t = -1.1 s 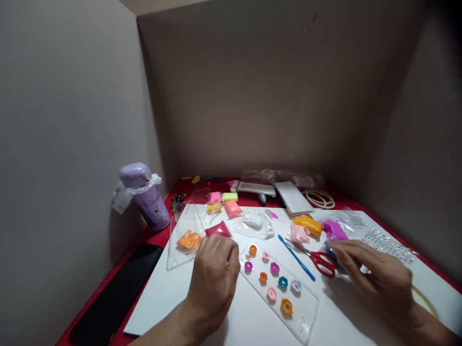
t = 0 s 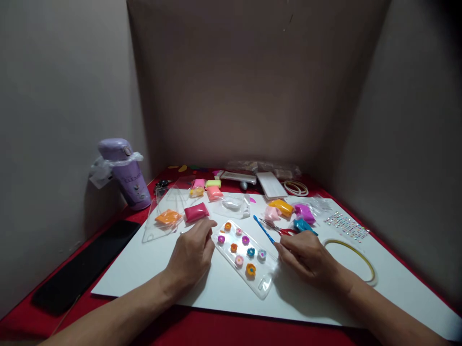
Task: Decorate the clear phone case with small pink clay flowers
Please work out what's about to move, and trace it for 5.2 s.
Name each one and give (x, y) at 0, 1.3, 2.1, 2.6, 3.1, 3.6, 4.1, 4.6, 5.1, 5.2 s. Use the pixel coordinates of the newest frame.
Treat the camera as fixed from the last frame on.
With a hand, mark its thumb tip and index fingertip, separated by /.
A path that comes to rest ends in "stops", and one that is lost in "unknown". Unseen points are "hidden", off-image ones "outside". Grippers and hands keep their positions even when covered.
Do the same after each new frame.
left hand: (206, 238)/(217, 227) (212, 238)/(216, 243) (214, 242)/(216, 250) (222, 239)/(217, 252) (224, 243)/(219, 256) (225, 243)/(220, 257) (226, 243)/(221, 258) (227, 243)/(222, 259) (220, 241)/(222, 250) (216, 239)/(222, 244)
right hand: (279, 246)/(294, 264) (274, 257)/(273, 272) (272, 264)/(274, 278) (273, 300)/(267, 309) (263, 299)/(256, 307) (263, 294)/(262, 309) (261, 289)/(263, 304) (261, 287)/(253, 299) stops

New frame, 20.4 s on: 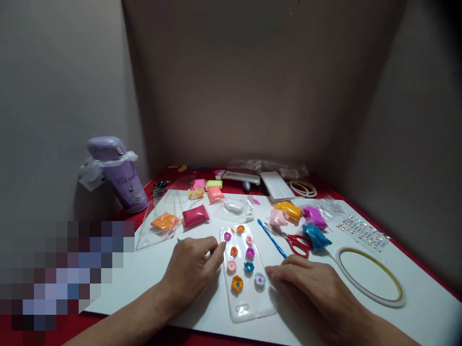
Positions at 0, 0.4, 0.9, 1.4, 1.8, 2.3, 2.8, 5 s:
left hand: (222, 244)/(204, 264) (223, 243)/(204, 263) (226, 245)/(207, 265) (227, 248)/(211, 268) (227, 248)/(215, 268) (227, 250)/(217, 267) (227, 249)/(214, 267) (224, 247)/(206, 270)

